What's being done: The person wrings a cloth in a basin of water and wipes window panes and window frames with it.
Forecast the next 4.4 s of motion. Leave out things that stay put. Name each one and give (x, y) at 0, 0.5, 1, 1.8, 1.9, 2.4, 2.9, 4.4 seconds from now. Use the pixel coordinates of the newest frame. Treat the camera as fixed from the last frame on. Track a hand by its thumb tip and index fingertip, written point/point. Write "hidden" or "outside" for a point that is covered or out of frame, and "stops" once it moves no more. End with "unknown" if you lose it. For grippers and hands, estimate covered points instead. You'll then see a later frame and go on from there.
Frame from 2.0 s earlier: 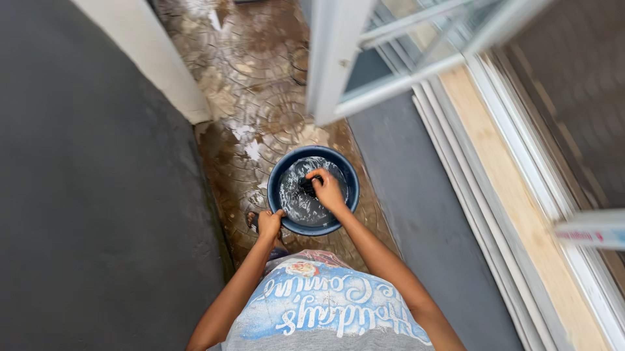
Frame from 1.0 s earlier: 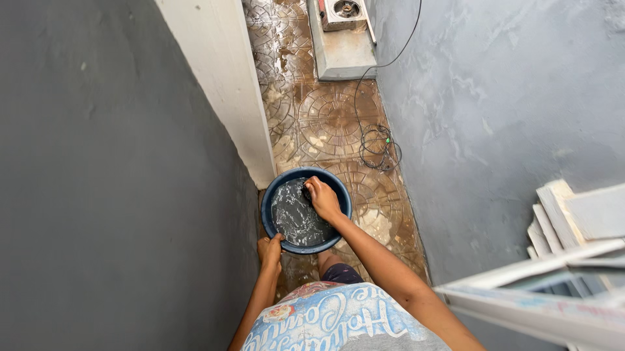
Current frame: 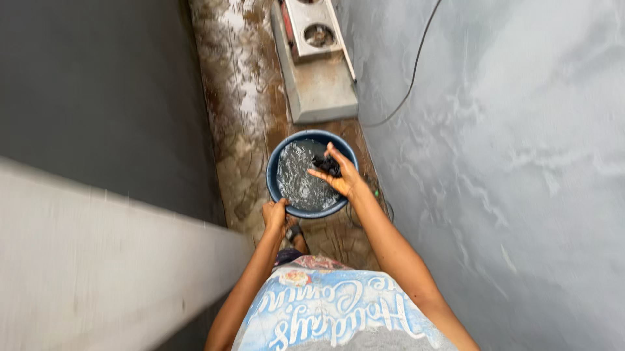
blue plastic basin: (311, 174) (302, 119) (324, 83) (341, 84) (340, 88) (346, 106) (344, 113) (335, 93)
black cloth: (327, 165) (317, 100) (329, 61) (354, 66) (354, 68) (354, 108) (352, 118) outside
left hand: (286, 202)/(285, 207) (281, 144)/(278, 149) (300, 103)/(301, 107) (322, 105)/(322, 108) (323, 108)/(323, 110) (330, 119)/(330, 120) (328, 122)/(326, 123) outside
right hand: (333, 145)/(326, 153) (310, 95)/(312, 91) (328, 47)/(326, 58) (367, 59)/(356, 62) (366, 61)/(356, 62) (357, 106)/(358, 102) (355, 118)/(356, 113) outside

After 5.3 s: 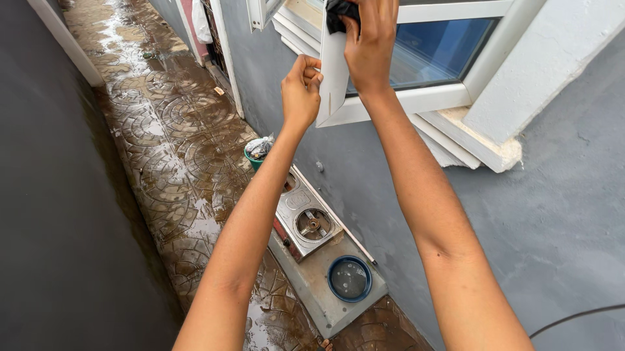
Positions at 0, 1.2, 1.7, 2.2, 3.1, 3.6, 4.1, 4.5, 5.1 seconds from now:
black cloth: (340, 14) (315, 90) (405, 75) (331, 77) (338, 68) (434, 33) (342, 16) (352, 54) (404, 22)
white-framed window sash: (410, 44) (383, 38) (369, 42) (371, 24) (380, 19) stops
left hand: (317, 77)/(319, 68) (295, 23)/(318, 36) (302, 31)/(305, 19) (300, 28)/(303, 18) (309, 28)/(307, 22) stops
right hand: (347, 21)/(348, 3) (318, 106)/(314, 83) (400, 98)/(415, 60) (335, 97)/(329, 69) (335, 97)/(338, 65) (411, 50)/(449, 16) (332, 57)/(337, 23) (354, 69)/(350, 41) (399, 22)/(428, 2)

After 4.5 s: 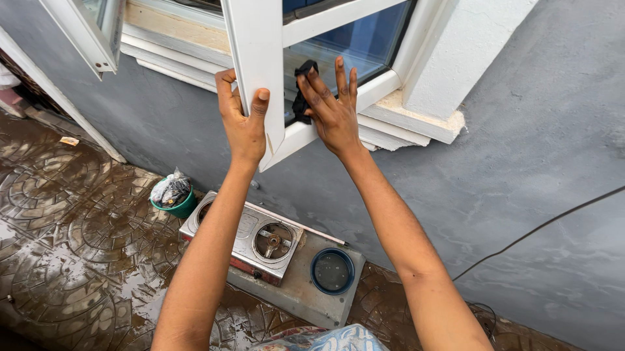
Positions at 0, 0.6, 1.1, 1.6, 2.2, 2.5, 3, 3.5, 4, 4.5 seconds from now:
black cloth: (305, 90) (354, 43) (348, 60) (386, 60) (300, 126) (360, 94) (353, 91) (339, 106) (380, 92) (290, 143)
right hand: (309, 103)/(301, 78) (351, 44)/(374, 15) (345, 61)/(352, 33) (382, 60)/(395, 46) (290, 129)/(303, 117) (356, 84)/(362, 83) (344, 88)/(350, 90) (341, 118)/(332, 104) (366, 112)/(381, 84) (291, 165)/(280, 149)

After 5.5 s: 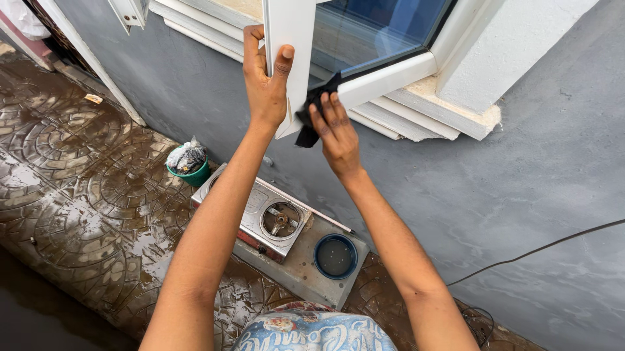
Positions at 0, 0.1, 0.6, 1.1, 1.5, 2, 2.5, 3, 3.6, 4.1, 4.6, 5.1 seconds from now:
black cloth: (315, 110) (318, 104) (296, 102) (288, 9) (293, 110) outside outside outside outside (388, 2) outside (323, 39)
white-framed window sash: (356, 34) (358, 33) (363, 28) (362, 15) (364, 15) (366, 1) (361, 4) outside outside outside outside outside
left hand: (288, 54)/(278, 39) (289, 54)/(279, 39) (239, 57)/(280, 28) (228, 49)/(269, 11) (233, 49)/(279, 26) outside outside outside outside outside outside outside
right hand: (323, 120)/(313, 105) (321, 112)/(313, 95) (295, 118)/(279, 112) (277, 31)/outside (272, 137)/(274, 109) (275, 19)/outside outside (367, 0)/outside (316, 30)/outside (364, 21)/outside (395, 14)/outside (334, 54)/(318, 20)

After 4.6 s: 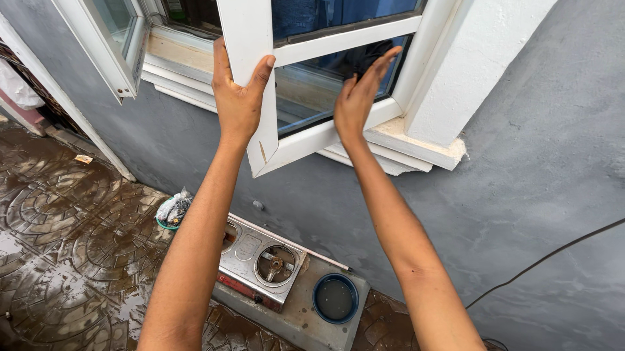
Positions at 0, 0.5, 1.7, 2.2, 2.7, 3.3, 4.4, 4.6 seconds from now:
black cloth: (371, 60) (296, 98) (310, 127) (351, 116) (349, 119) (349, 116) (387, 79) (388, 71)
left hand: (274, 60)/(249, 44) (276, 60)/(251, 41) (272, 60)/(249, 45) (271, 74)/(224, 46) (401, 319)/(407, 300) (280, 62)/(233, 37) (275, 62)/(256, 51) (275, 60)/(257, 50)
right hand: (355, 75)/(392, 52) (307, 108)/(290, 84) (312, 146)/(296, 131) (350, 128)/(346, 115) (347, 130)/(344, 117) (350, 128)/(347, 113) (373, 92)/(373, 75) (367, 79)/(380, 66)

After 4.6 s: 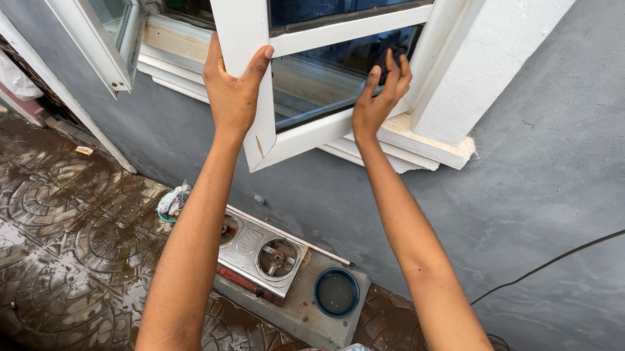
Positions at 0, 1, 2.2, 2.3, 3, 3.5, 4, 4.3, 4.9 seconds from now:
black cloth: (393, 60) (389, 71) (303, 113) (320, 104) (287, 82) (408, 48) (427, 64) (445, 15) (410, 87)
white-framed window sash: (325, 59) (336, 58) (317, 59) (319, 55) (316, 58) (314, 56) (313, 53) (314, 48) (314, 45)
left hand: (272, 51)/(253, 40) (277, 51)/(259, 42) (269, 48)/(250, 40) (270, 48)/(251, 40) (266, 48)/(246, 44) (263, 50)/(244, 40) stops
right hand: (371, 69)/(385, 55) (381, 69)/(395, 59) (296, 124)/(298, 111) (315, 114)/(317, 103) (282, 88)/(281, 80) (403, 42)/(408, 39) (418, 71)/(424, 62) (410, 35)/(441, 6) (393, 110)/(406, 81)

